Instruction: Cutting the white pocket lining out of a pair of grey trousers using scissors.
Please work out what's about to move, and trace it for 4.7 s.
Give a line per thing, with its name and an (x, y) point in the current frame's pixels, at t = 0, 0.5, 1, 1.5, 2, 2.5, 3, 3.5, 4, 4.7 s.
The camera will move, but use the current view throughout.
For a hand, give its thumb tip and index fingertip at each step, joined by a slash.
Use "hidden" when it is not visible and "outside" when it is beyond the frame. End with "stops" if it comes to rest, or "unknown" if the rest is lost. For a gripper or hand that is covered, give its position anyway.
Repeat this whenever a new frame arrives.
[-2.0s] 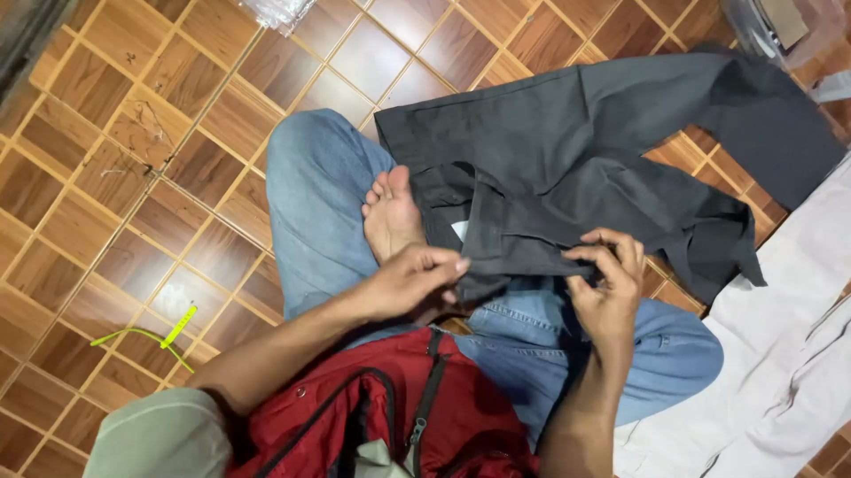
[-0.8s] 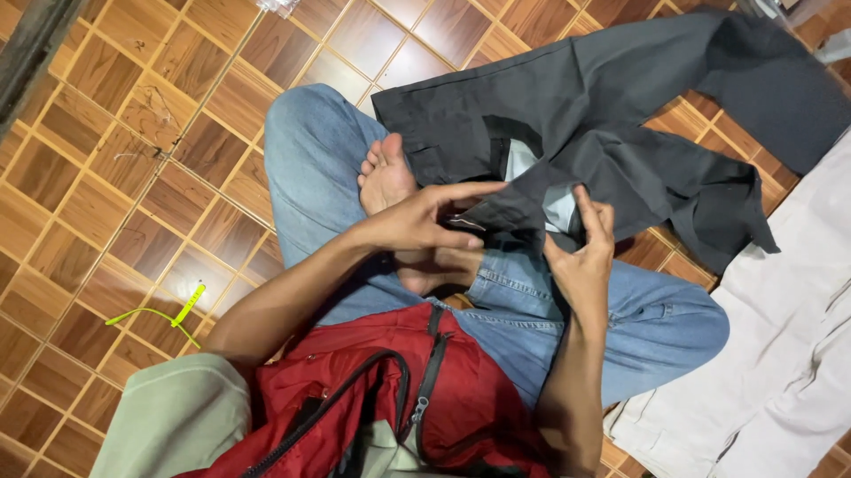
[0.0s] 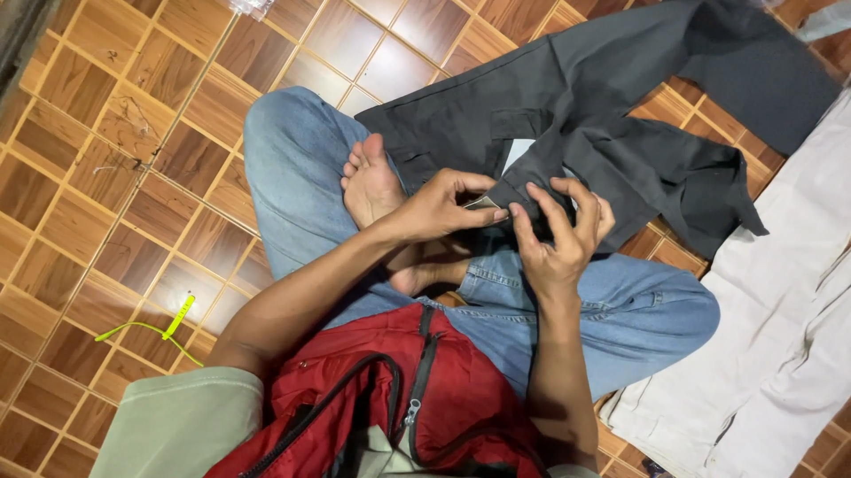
grey trousers: (578, 133) (581, 136) (584, 138) (585, 139) (599, 143) (591, 147) stops
left hand: (502, 220)/(511, 208) (495, 201)/(506, 207) (495, 201)/(502, 217) (485, 214)/(477, 208) (522, 214)/(556, 191) (525, 188)/(526, 190) (525, 189)/(527, 195) (520, 184)/(522, 195) (522, 186)/(515, 209) (518, 214)/(513, 209)
right hand: (510, 200)/(527, 186) (525, 207)/(530, 201) (532, 210)/(536, 214) (566, 206)/(559, 204) (644, 197)/(633, 203) (650, 205)/(633, 225) (535, 202)/(551, 182) (534, 205)/(530, 204) (530, 212)/(529, 216) (548, 218)/(551, 217)

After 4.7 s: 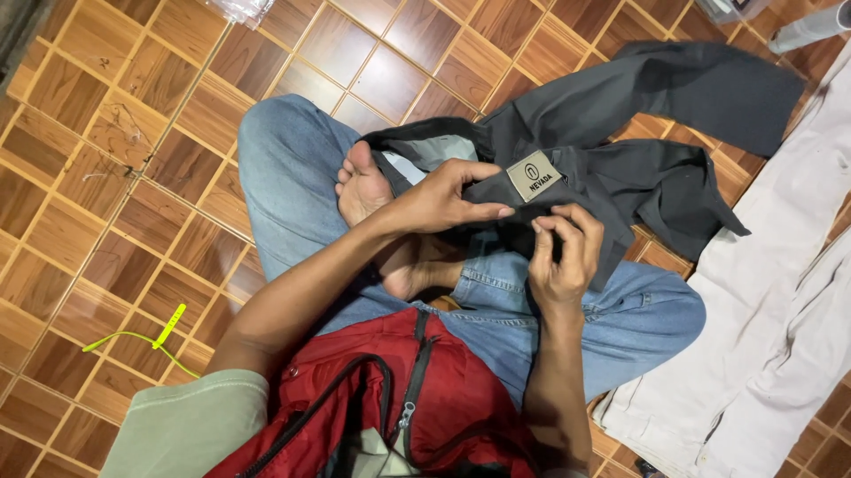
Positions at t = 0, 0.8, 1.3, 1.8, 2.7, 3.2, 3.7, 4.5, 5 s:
grey trousers: (578, 146) (569, 143) (561, 143) (566, 144) (569, 147) (570, 147) (571, 149) (579, 148) (578, 147)
left hand: (508, 215)/(503, 210) (507, 234)/(500, 229) (509, 221)/(501, 217) (503, 232)/(518, 199) (523, 217)/(520, 217) (511, 223)/(509, 224) (500, 234)/(496, 228) (507, 212)/(500, 211) (523, 235)/(530, 189)
right hand: (538, 218)/(540, 217) (546, 203)/(548, 209) (560, 190)/(554, 207) (559, 189)/(553, 206) (580, 189)/(570, 202) (574, 191)/(566, 205) (574, 192)/(565, 204) (564, 185)/(566, 183) (568, 191)/(574, 188)

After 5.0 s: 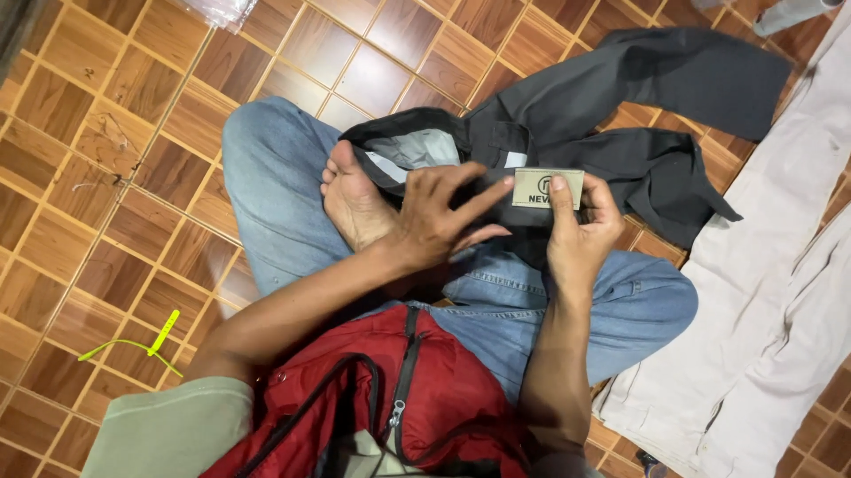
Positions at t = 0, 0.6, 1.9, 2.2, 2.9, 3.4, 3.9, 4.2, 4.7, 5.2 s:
grey trousers: (558, 135) (561, 136) (569, 159) (550, 148) (527, 150) (553, 143) (546, 134) (535, 132) (530, 130) (526, 136)
black scissors: hidden hidden hidden hidden hidden (604, 194) (556, 131) (552, 127) (549, 118) (538, 117)
left hand: (510, 225)/(512, 179) (492, 202)/(483, 201) (464, 209)/(467, 210) (449, 199)/(443, 199) (428, 233)/(422, 227) (500, 117)/(493, 115) (510, 80)/(497, 87) (509, 81)/(498, 86) (506, 79)/(496, 76) (513, 80)/(505, 75)
right hand: (552, 179)/(558, 177) (550, 173)/(554, 171) (620, 379)/(630, 373) (572, 430)/(582, 425) unknown

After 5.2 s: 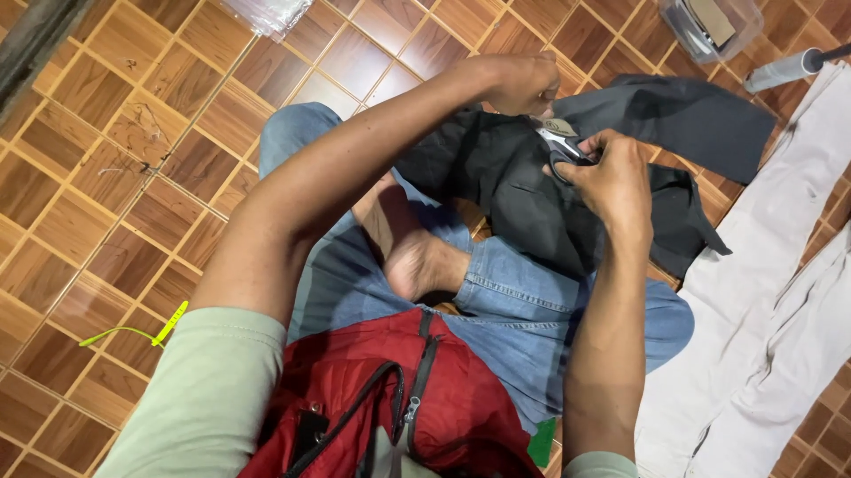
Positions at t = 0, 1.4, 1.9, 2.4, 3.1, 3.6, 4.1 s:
grey trousers: (545, 166) (597, 180) (594, 186) (596, 188) (598, 178) stops
black scissors: (564, 150) (672, 223) (675, 224) (670, 225) (670, 220) (681, 225) (680, 227)
left hand: (540, 112)/(532, 106) (541, 181)/(543, 142) (547, 185)/(556, 168) (559, 180)/(553, 169) (481, 157)/(512, 138) (519, 132)/(503, 146) (514, 166)/(513, 152)
right hand: (552, 175)/(583, 162) (622, 209)/(657, 208) (633, 207)/(667, 207) (630, 209)/(666, 209) (637, 211)/(661, 214) (647, 206)/(673, 220) (647, 208)/(671, 221)

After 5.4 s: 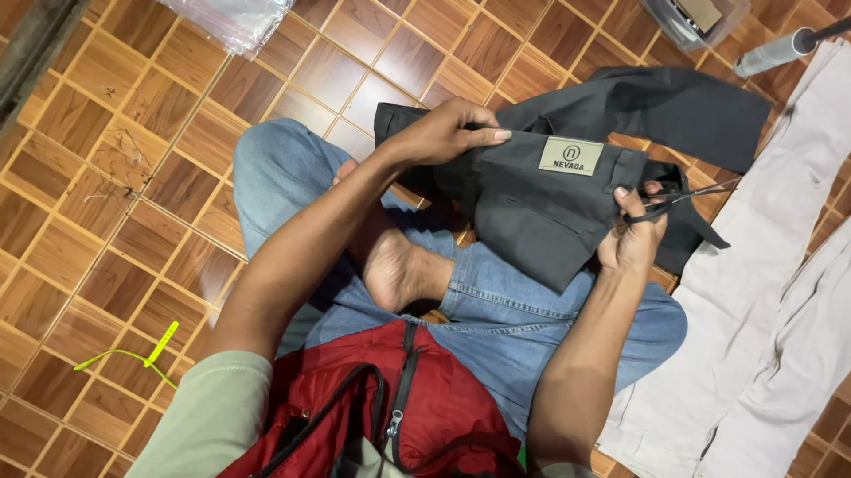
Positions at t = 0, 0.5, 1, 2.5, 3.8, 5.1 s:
grey trousers: (572, 166) (540, 182) (516, 171) (541, 179) (534, 144) (521, 116)
black scissors: (665, 199) (598, 296) (518, 245) (517, 291) (626, 221) (598, 169)
left hand: (501, 142)/(499, 148) (408, 271)/(420, 257) (409, 274)/(401, 273) (425, 180)/(433, 174) (396, 70)/(387, 85) (417, 135)/(423, 116)
right hand: (620, 193)/(653, 191) (584, 328)/(605, 289) (480, 271)/(525, 228) (513, 311)/(535, 287) (602, 216)/(607, 207) (583, 170)/(605, 157)

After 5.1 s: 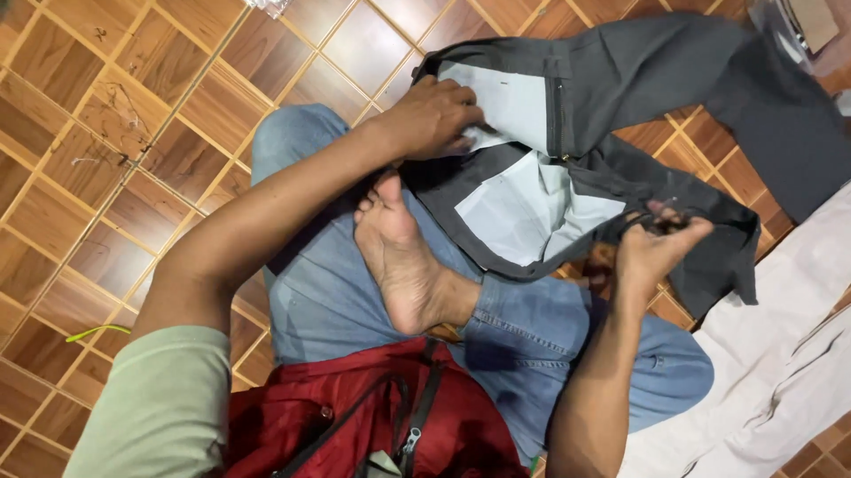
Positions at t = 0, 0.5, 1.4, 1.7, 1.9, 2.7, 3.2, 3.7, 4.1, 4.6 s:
grey trousers: (592, 146) (583, 123) (589, 116) (591, 117) (599, 115) (596, 119) (600, 118) (596, 115) stops
black scissors: (658, 223) (498, 140) (552, 141) (546, 146) (556, 151) (531, 134) (524, 108) (535, 81) (530, 78) (527, 78)
left hand: (468, 139)/(481, 119) (422, 167)/(480, 106) (471, 114)/(488, 63) (459, 112)/(488, 74) (444, 149)/(488, 95) (461, 123)/(463, 118) (471, 110)/(469, 113) (474, 114)/(479, 97) (480, 119)/(481, 115) (487, 103)/(483, 98)
right hand: (640, 218)/(671, 213) (485, 168)/(521, 145) (523, 150)/(558, 134) (520, 171)/(561, 142) (528, 170)/(573, 149) (505, 152)/(535, 133) (499, 125)/(534, 107) (510, 110)/(541, 89) (509, 110)/(536, 94) (506, 108)/(534, 91)

